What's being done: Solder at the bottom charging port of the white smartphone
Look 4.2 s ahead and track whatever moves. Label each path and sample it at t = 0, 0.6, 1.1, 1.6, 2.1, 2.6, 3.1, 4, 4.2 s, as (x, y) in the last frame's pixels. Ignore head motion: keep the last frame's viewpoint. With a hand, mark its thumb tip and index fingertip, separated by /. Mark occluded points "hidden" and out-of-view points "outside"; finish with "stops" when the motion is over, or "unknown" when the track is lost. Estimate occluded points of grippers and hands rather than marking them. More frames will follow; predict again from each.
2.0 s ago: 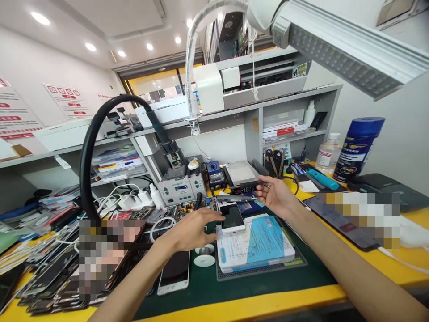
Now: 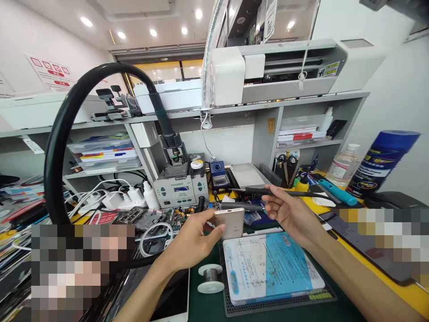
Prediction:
white solder wire spool: (210, 278) (210, 278) (210, 278) (210, 278) (210, 278) (210, 278) (210, 278) (211, 278) (195, 266)
black soldering iron: (265, 191) (259, 179) (262, 188) (267, 187) (273, 184) (279, 180) (277, 182) (277, 182) (280, 181)
left hand: (225, 224)/(226, 230) (226, 220)/(220, 235) (232, 226)/(231, 235) (233, 225)/(228, 236) (229, 221)/(229, 208) (234, 218)/(238, 207) (232, 221)/(233, 209) (203, 286)/(207, 265) (184, 273)/(185, 249)
right hand: (270, 187)/(265, 187) (261, 165)/(261, 176) (262, 175)/(262, 185) (272, 172)/(269, 186) (274, 173)/(275, 183) (281, 170)/(282, 180) stops

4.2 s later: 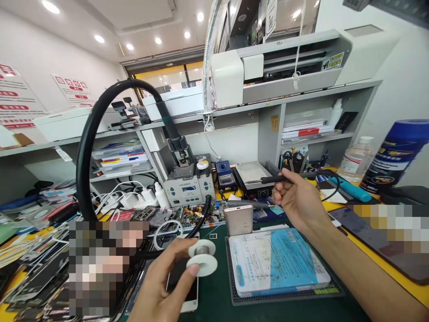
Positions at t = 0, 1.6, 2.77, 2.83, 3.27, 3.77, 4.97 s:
white solder wire spool: (202, 257) (183, 201) hidden hidden hidden (184, 201) (185, 201)
black soldering iron: (282, 178) (276, 185) (275, 190) stops
left hand: (192, 262)/(192, 242) (180, 198)/(188, 193) unknown
right hand: (280, 168)/(283, 176) (274, 173)/(277, 183) (275, 181)/(275, 188) stops

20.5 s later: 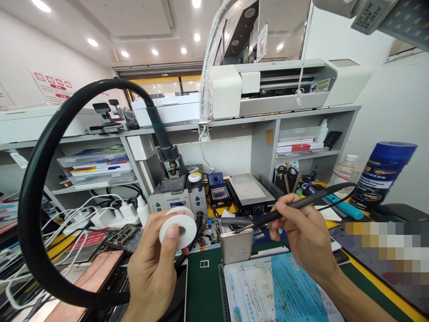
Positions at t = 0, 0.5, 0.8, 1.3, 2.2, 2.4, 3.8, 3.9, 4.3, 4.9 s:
black soldering iron: (281, 212) (280, 213) (281, 213) (283, 214) (284, 216) (284, 216) (285, 218) stops
right hand: (277, 201)/(278, 211) (277, 201)/(278, 211) (277, 201)/(277, 211) (279, 203)/(279, 214) (281, 204)/(280, 215) (280, 204)/(279, 215) (281, 206)/(280, 217) stops

